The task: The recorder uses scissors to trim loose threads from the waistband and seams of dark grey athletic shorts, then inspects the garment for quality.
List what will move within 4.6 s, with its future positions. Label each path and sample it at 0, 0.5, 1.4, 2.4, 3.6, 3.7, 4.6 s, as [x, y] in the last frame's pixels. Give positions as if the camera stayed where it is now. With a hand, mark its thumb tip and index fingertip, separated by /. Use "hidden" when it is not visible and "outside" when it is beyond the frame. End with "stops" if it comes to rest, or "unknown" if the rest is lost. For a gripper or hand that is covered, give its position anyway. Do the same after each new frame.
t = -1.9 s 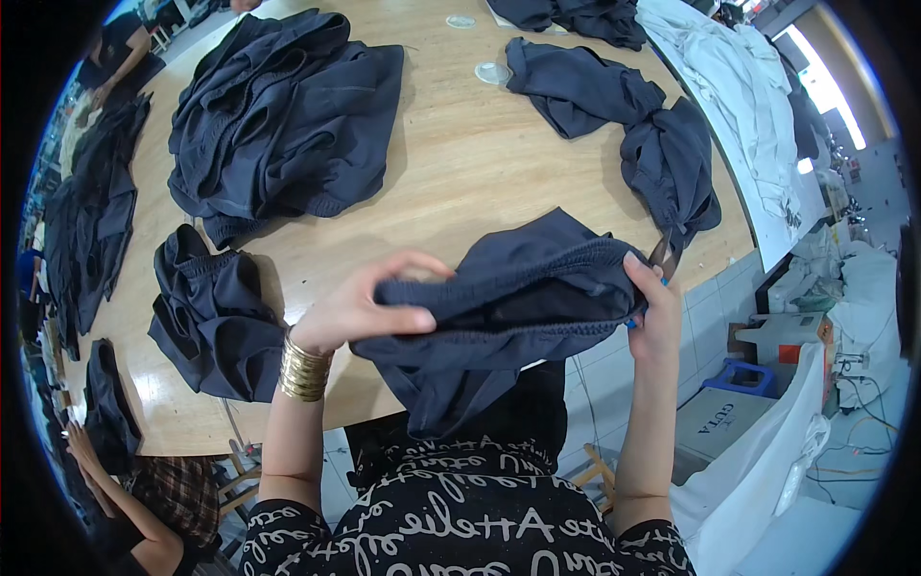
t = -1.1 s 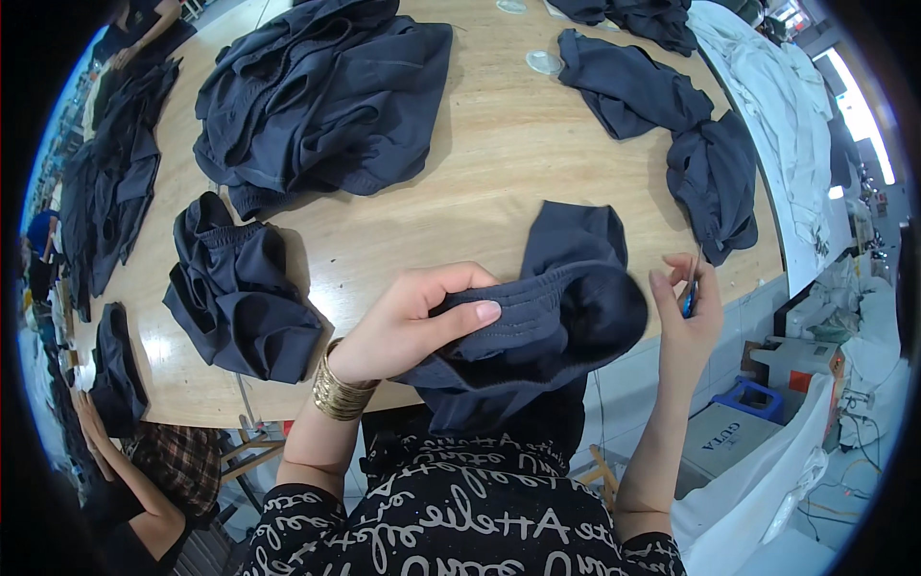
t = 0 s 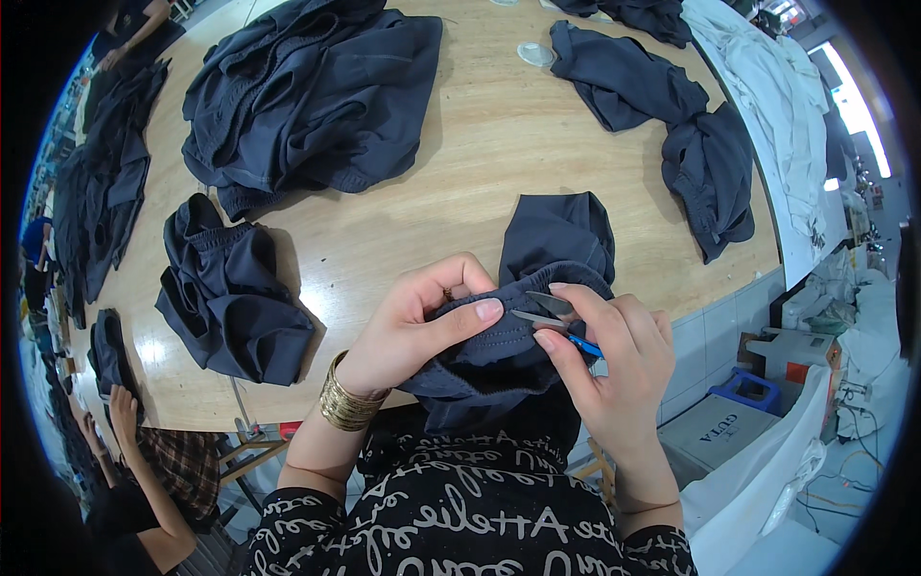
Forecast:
dark grey athletic shorts: [515, 317] [516, 316] [528, 315] [532, 317] [535, 314] [536, 314] hidden
blue-handled thread snips: [561, 324] [577, 314] [598, 340] [601, 320] [589, 328] stops
left hand: [496, 307]/[496, 310] [497, 307]/[500, 310] [520, 324]/[515, 319] [521, 307]/[521, 319] stops
right hand: [543, 335]/[566, 290] [549, 326]/[574, 282] [551, 339]/[567, 313] [564, 342]/[595, 300] [558, 340]/[591, 320] stops

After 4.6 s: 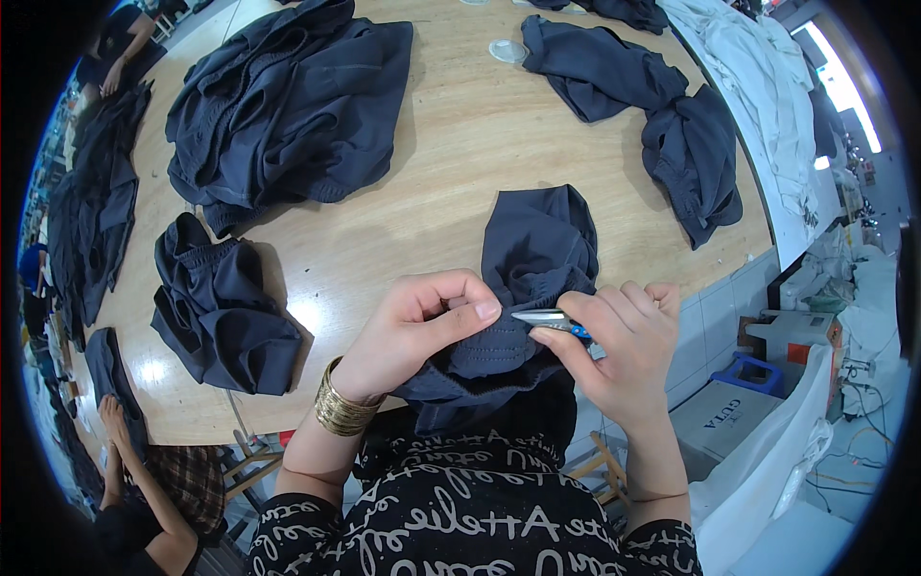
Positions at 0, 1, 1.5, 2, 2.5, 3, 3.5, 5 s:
blue-handled thread snips: [558, 323] [568, 327] [566, 330] [563, 327] [564, 327] [569, 345] stops
right hand: [535, 334]/[566, 313] [547, 337]/[577, 315] [544, 338]/[575, 318] [544, 335]/[576, 313] [548, 332]/[576, 316] [545, 355]/[576, 330] stops

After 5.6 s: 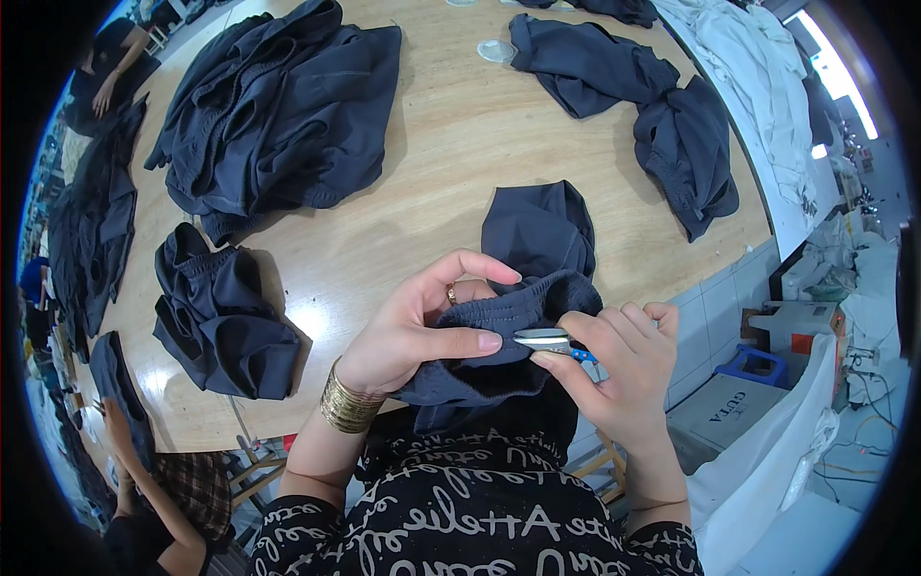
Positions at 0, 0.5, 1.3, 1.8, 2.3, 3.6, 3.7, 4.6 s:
blue-handled thread snips: [561, 344] [562, 344] [560, 342] [571, 335] [557, 349] [557, 348] [553, 347] [622, 311]
right hand: [541, 353]/[570, 326] [540, 353]/[571, 326] [546, 350]/[576, 326] [536, 357]/[559, 333] [537, 365]/[564, 338] [536, 362]/[561, 338] [535, 361]/[561, 337] [575, 322]/[602, 297]

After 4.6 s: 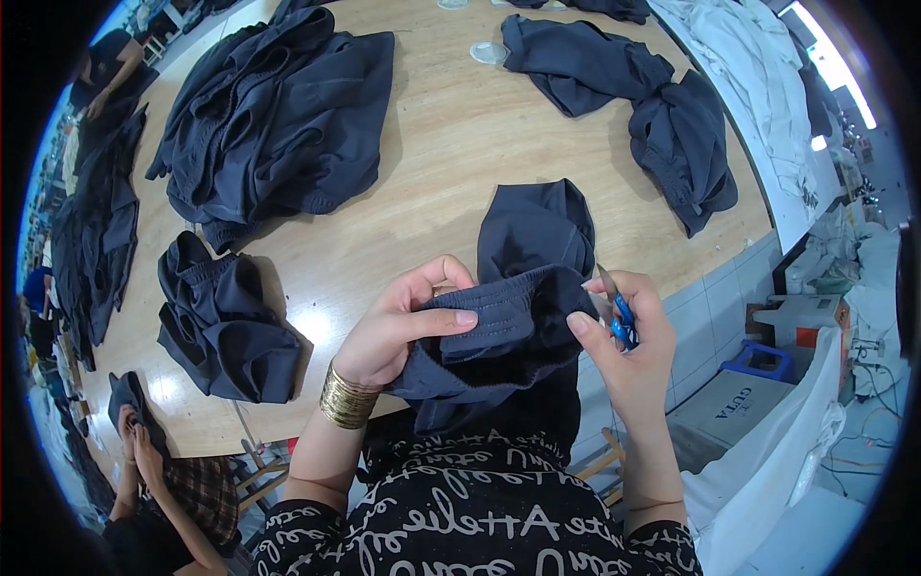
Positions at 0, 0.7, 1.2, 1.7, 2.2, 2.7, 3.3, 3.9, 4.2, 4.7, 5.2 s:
dark grey athletic shorts: [504, 308] [510, 316] [517, 265] [513, 284] [494, 290] [519, 264] [509, 277] [515, 272] [527, 270] [536, 268] [551, 271]
blue-handled thread snips: [617, 308] [599, 306] [719, 259] [718, 270] [560, 294] [724, 252] [672, 251] [638, 278] [618, 328] [582, 324] [585, 325]
left hand: [471, 320]/[469, 296] [462, 332]/[486, 294] [358, 260]/[387, 233] [360, 245]/[385, 227] [469, 296]/[486, 280] [352, 253]/[378, 238] [384, 267]/[397, 272] [475, 261]/[469, 265] [494, 268]/[500, 258] [509, 289]/[507, 252] [524, 294]/[520, 252]
right hand: [570, 320]/[597, 295] [555, 304]/[565, 286] [685, 237]/[683, 240] [688, 246]/[683, 249] [525, 319]/[522, 274] [705, 236]/[695, 237] [647, 245]/[646, 252] [611, 261]/[621, 257] [573, 306]/[583, 289] [544, 310]/[544, 296] [559, 339]/[584, 308]

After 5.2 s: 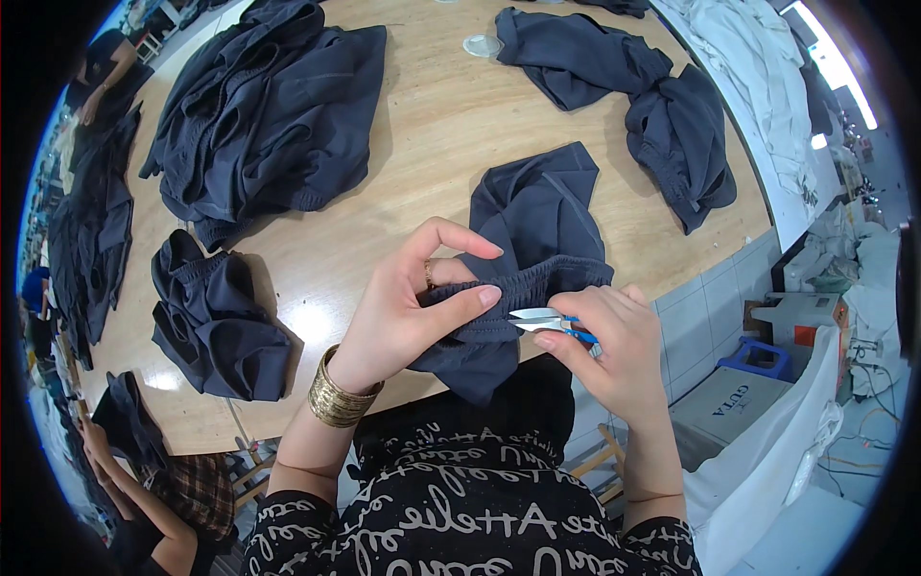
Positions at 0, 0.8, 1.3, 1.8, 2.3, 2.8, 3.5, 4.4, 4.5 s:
dark grey athletic shorts: [518, 271] [495, 271] stops
blue-handled thread snips: [555, 324] [550, 316] [542, 329] [532, 348] [582, 333] [529, 347] [532, 338] [526, 335] [523, 335]
left hand: [490, 296]/[486, 254] [470, 306]/[463, 256] [468, 318]/[460, 258] [474, 316]/[463, 262] unknown
right hand: [529, 339]/[554, 307] [527, 325]/[546, 307] [519, 341]/[544, 318] [502, 337]/[511, 324] [528, 329]/[537, 312] [508, 342]/[515, 323] [503, 360]/[530, 332] [501, 350]/[524, 335] [499, 353]/[519, 340]

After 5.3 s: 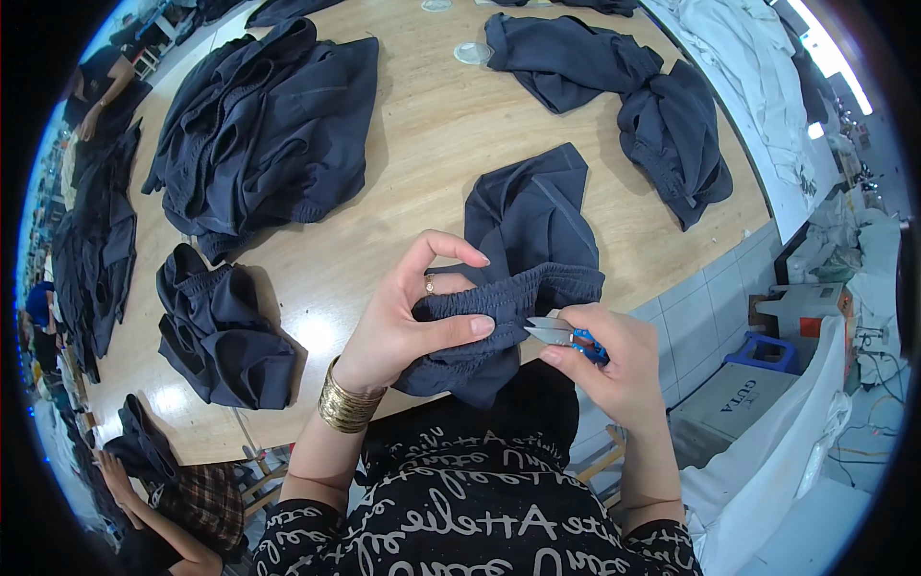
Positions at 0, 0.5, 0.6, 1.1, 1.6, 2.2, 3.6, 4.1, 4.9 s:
blue-handled thread snips: [570, 337] [557, 339] [556, 339] [556, 343] [562, 338] [558, 344] [605, 338] [558, 319] [568, 333]
left hand: [487, 328]/[476, 262] [490, 332]/[482, 263] [490, 333]/[481, 264] [492, 337]/[483, 265] [494, 335]/[484, 263] [496, 335]/[481, 262] [489, 337]/[479, 256] [470, 343]/[490, 276] [487, 336]/[496, 257]
right hand: [538, 354]/[562, 328] [534, 353]/[556, 332] [534, 354]/[555, 333] [537, 357]/[560, 332] [542, 349]/[568, 327] [534, 353]/[557, 337] [553, 330]/[573, 289] [522, 321]/[530, 289] [542, 344]/[569, 311]

